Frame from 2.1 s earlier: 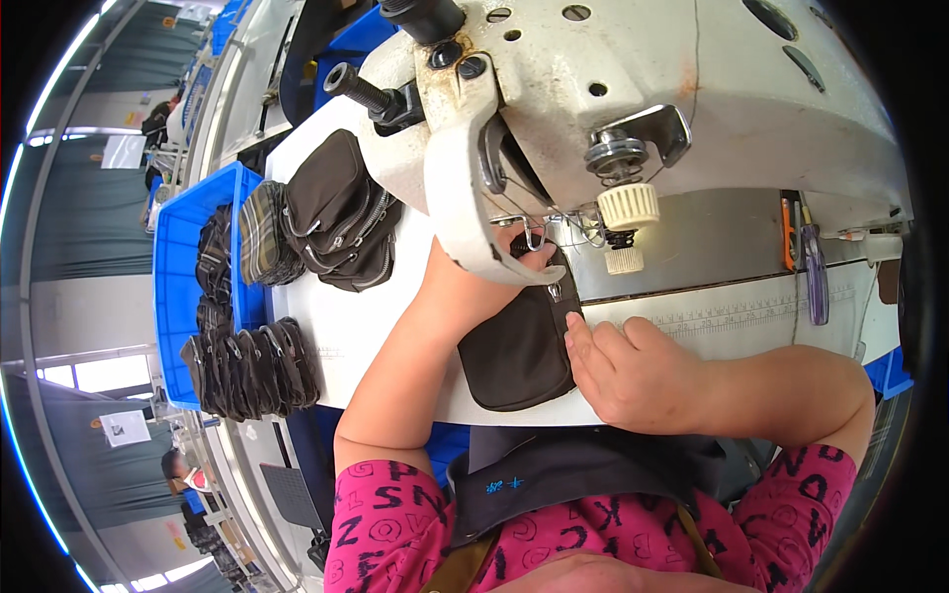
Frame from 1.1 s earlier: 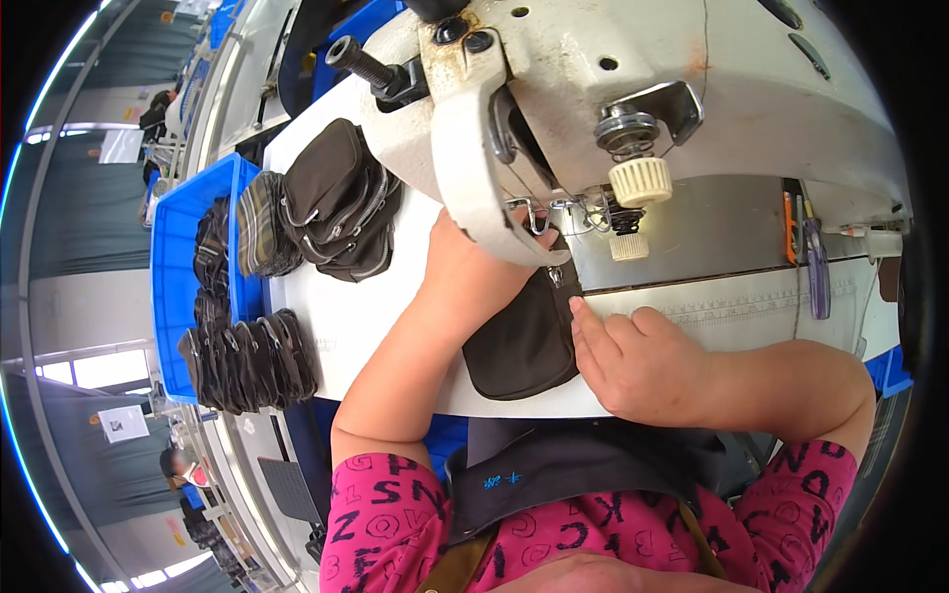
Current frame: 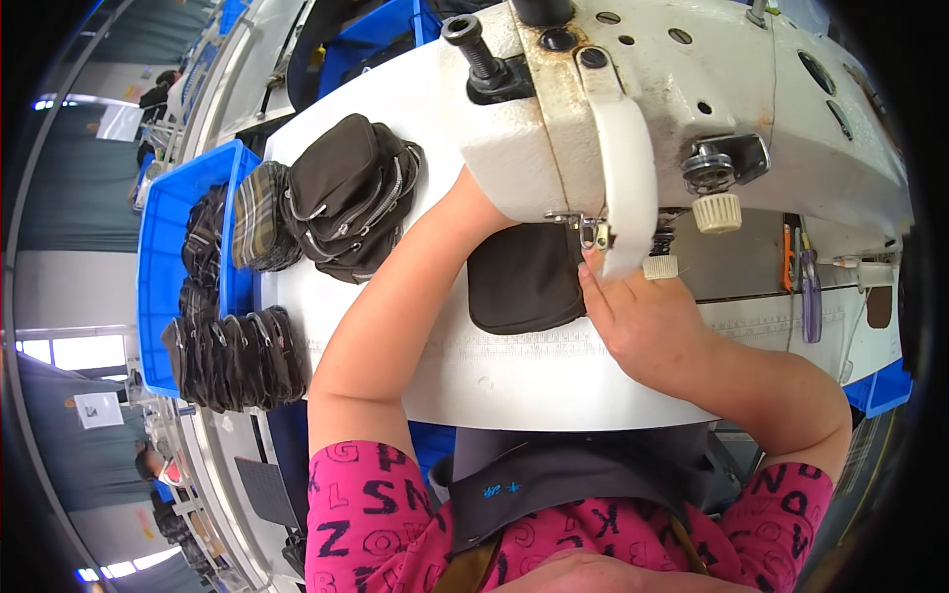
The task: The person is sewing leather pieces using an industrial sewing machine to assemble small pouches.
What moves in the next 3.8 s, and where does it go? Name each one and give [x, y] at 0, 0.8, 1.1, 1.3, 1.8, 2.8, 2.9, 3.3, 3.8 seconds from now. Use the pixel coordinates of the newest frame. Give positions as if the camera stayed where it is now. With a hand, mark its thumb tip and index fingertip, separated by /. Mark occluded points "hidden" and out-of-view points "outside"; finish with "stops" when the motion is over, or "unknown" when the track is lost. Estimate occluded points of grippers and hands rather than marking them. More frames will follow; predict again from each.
black zippered pouch: [526, 259] [527, 248] [526, 242] [527, 238] [522, 224] [517, 209] [517, 205] stops
left hand: [583, 190]/[587, 137] [546, 298]/[585, 249] [555, 303]/[592, 253] [559, 297]/[582, 245] [561, 286]/[582, 251] [553, 267]/[577, 229] [551, 268]/[578, 232] [555, 238]/[576, 221] [545, 246]/[551, 219]
right hand: [618, 311]/[594, 271] [616, 309]/[599, 281] [625, 309]/[605, 278] [629, 305]/[605, 274] [621, 310]/[595, 277] [622, 286]/[594, 256] [624, 290]/[595, 261] [626, 280]/[599, 252] [600, 266]/[587, 240]

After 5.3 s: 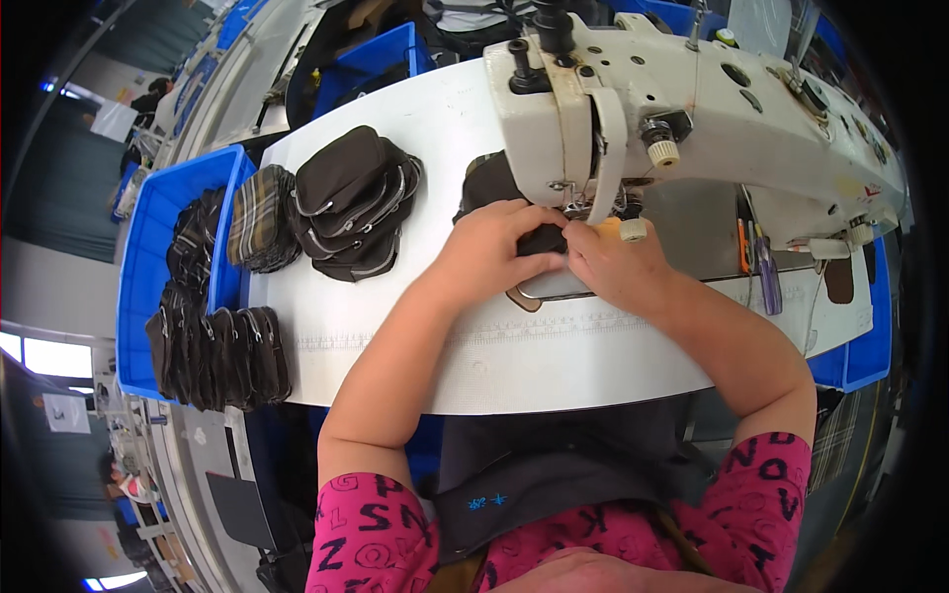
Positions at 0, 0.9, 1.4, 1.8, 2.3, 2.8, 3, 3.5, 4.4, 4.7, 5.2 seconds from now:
left hand: [557, 258]/[558, 226] [537, 241]/[551, 231] [527, 249]/[551, 234] [536, 241]/[555, 231] [542, 252]/[552, 239] [545, 244]/[551, 233] [540, 242]/[549, 232] [545, 246]/[553, 232] [523, 242]/[547, 225] [533, 241]/[551, 226] [538, 236]/[548, 219]
right hand: [578, 253]/[578, 245] [586, 275]/[574, 251] [591, 287]/[577, 262] [590, 288]/[574, 262] [587, 290]/[562, 257] [585, 293]/[574, 276] [585, 291]/[578, 279] [586, 283]/[570, 259] [588, 284]/[561, 247] [588, 284]/[561, 248] [593, 277]/[564, 238]

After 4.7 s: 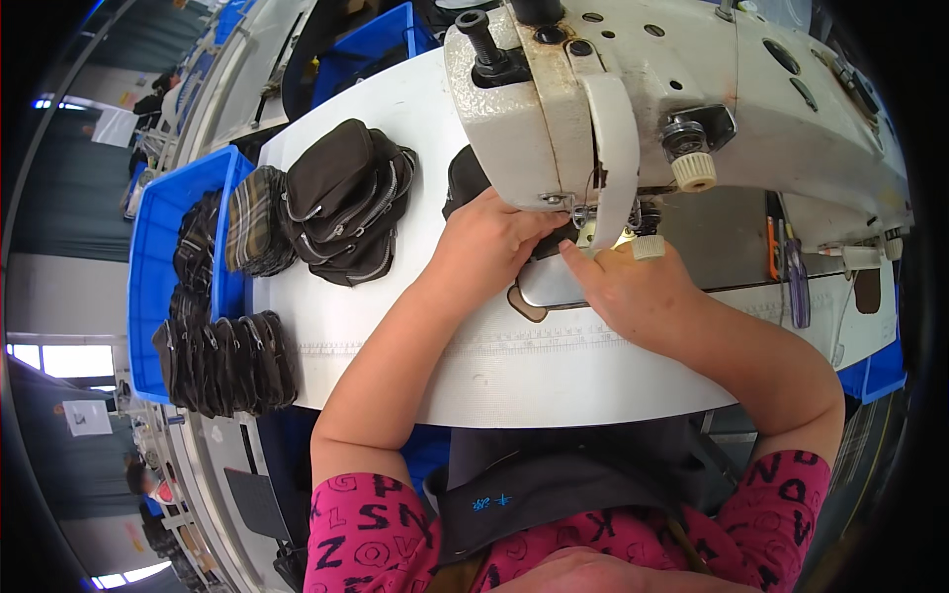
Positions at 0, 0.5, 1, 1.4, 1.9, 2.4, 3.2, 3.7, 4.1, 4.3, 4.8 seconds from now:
black zippered pouch: [507, 203] [502, 200] [498, 224] [497, 228] [498, 232] [497, 239] [505, 252] [506, 248] [510, 254] [508, 245] [509, 240]
left hand: [540, 238]/[559, 221] [545, 233]/[555, 214] [538, 281]/[546, 247] [538, 273]/[558, 242] [533, 261]/[561, 236] [543, 263]/[566, 233] [546, 311]/[564, 251] [542, 299]/[564, 259] [553, 301]/[571, 258] [554, 290]/[569, 242] [549, 282]/[570, 242]
right hand: [602, 284]/[570, 246] [607, 276]/[575, 234] [598, 286]/[574, 253] [599, 288]/[578, 261] [600, 290]/[578, 259] [600, 288]/[580, 259] [605, 298]/[581, 271] [605, 308]/[591, 290] [612, 307]/[596, 288] [613, 296]/[595, 274] [608, 307]/[576, 281]

